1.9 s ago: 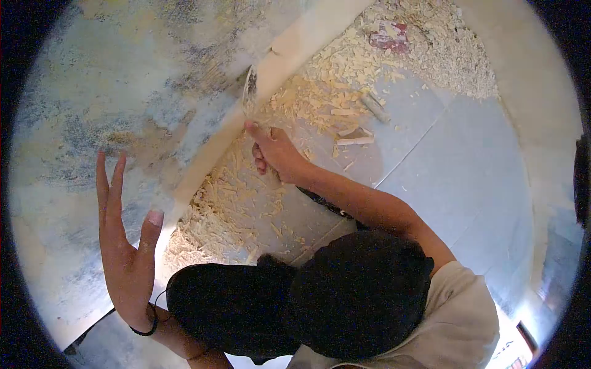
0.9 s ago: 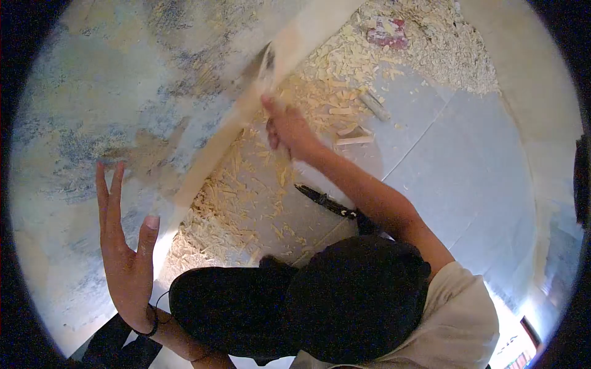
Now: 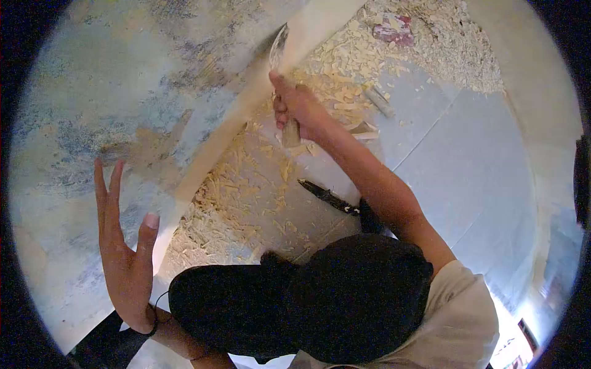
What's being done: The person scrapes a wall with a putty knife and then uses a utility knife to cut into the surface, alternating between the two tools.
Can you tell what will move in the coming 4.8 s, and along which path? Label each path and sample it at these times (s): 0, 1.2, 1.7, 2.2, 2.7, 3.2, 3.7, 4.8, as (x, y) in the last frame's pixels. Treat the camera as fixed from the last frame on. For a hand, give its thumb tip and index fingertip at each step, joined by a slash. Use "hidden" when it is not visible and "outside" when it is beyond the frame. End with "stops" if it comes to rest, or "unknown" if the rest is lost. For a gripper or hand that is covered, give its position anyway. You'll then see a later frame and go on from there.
metal scraping trowel with pale handle: (277, 76) (273, 91) (315, 33) (312, 38) (301, 47) (293, 74) (301, 61) (322, 31)
right hand: (271, 76)/(280, 99) (267, 92)/(279, 112) (312, 29)/(313, 48) (308, 34)/(311, 50) (294, 48)/(302, 68) (291, 73)/(303, 93) (297, 59)/(304, 76) (315, 28)/(324, 46)

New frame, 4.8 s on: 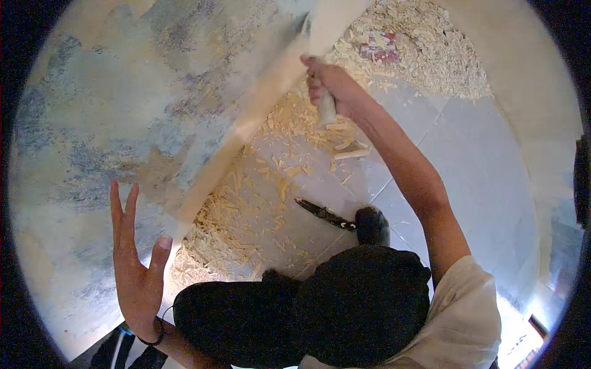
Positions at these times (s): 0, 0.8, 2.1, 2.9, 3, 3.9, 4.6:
metal scraping trowel with pale handle: (309, 58) (317, 63) (312, 62) (324, 53) (313, 65) (329, 41) (315, 53)
left hand: (168, 235)/(135, 187) (164, 239)/(134, 192) (168, 247)/(136, 197) (169, 248)/(136, 198) (171, 249)/(138, 197) (172, 244)/(140, 195) (176, 241)/(143, 191)
right hand: (302, 56)/(311, 73) (306, 72)/(312, 73) (309, 70)/(309, 60) (321, 61)/(320, 50) (312, 77)/(311, 64) (324, 52)/(326, 39) (314, 65)/(313, 52)

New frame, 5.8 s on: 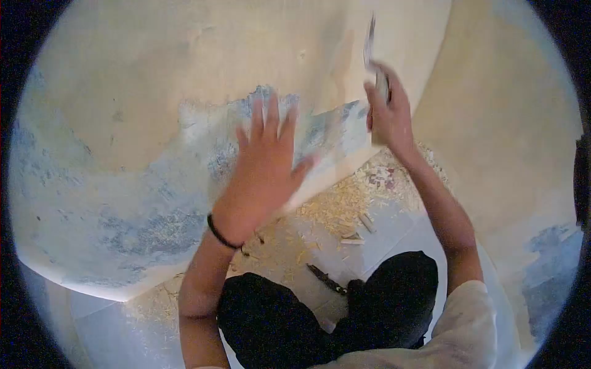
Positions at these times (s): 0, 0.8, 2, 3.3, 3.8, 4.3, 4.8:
metal scraping trowel with pale handle: (372, 69) (330, 154) (326, 139) hidden hidden hidden (335, 74)
left hand: (313, 156)/(291, 107) (244, 28)/(237, 19) (232, 29)/(223, 27) unknown
right hand: (367, 84)/(372, 68) (334, 170)/(332, 152) (332, 155)/(330, 137) unknown

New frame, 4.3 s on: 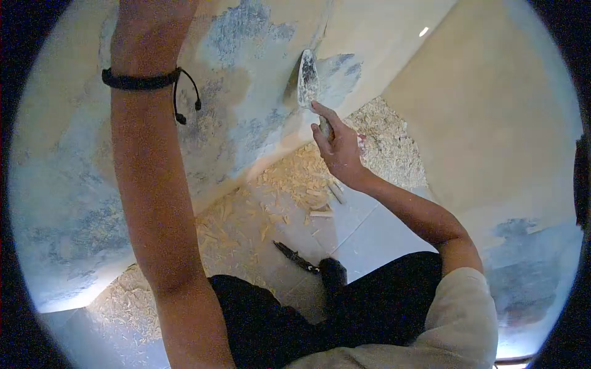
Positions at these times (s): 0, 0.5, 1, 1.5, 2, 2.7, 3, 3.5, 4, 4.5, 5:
metal scraping trowel with pale handle: hidden (357, 10) (318, 101) (365, 13) (322, 85) (328, 84) (318, 100) (355, 32) (334, 67) (326, 95) (359, 37)

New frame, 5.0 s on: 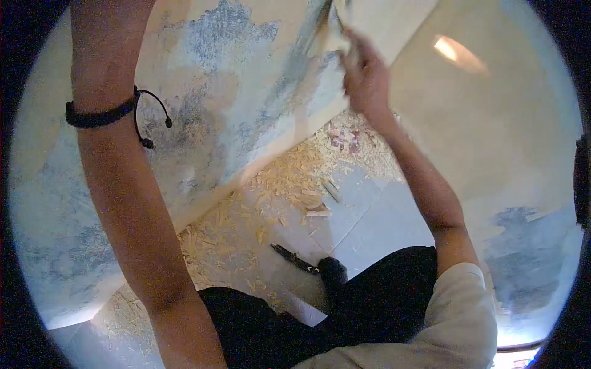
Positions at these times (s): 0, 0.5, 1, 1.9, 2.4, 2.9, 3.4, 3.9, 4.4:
metal scraping trowel with pale handle: (347, 32) (308, 114) (364, 8) (368, 1) (313, 79) (338, 25) (300, 93) (326, 35) (300, 106)
right hand: (339, 58)/(344, 39) (313, 129)/(314, 107) (350, 28)/(357, 12) (363, 29)/(369, 10) (317, 107)/(321, 76) (340, 54)/(346, 27) (308, 123)/(308, 92) (329, 62)/(334, 34) (306, 132)/(306, 105)

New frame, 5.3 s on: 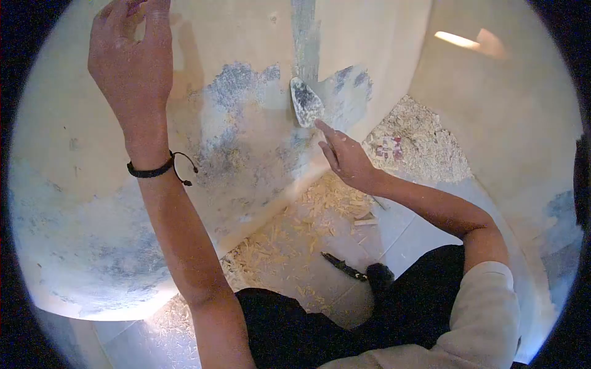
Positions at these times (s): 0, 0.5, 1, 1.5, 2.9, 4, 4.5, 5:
metal scraping trowel with pale handle: (315, 124) (305, 15) (361, 180) (351, 165) (325, 205) (308, 197) (297, 151) (315, 186)
left hand: outside outside (199, 7)/outside (324, 78)/(319, 46) (331, 213)/(333, 222) (316, 209)/(312, 216) (307, 187)/(300, 166) (318, 194)/(322, 204)
right hand: (324, 144)/(321, 120) (312, 52)/(315, 26) (373, 175)/(365, 168) (365, 171)/(361, 167) (322, 215)/(322, 214) (301, 208)/(308, 213) (298, 160)/(296, 156) (307, 189)/(303, 196)

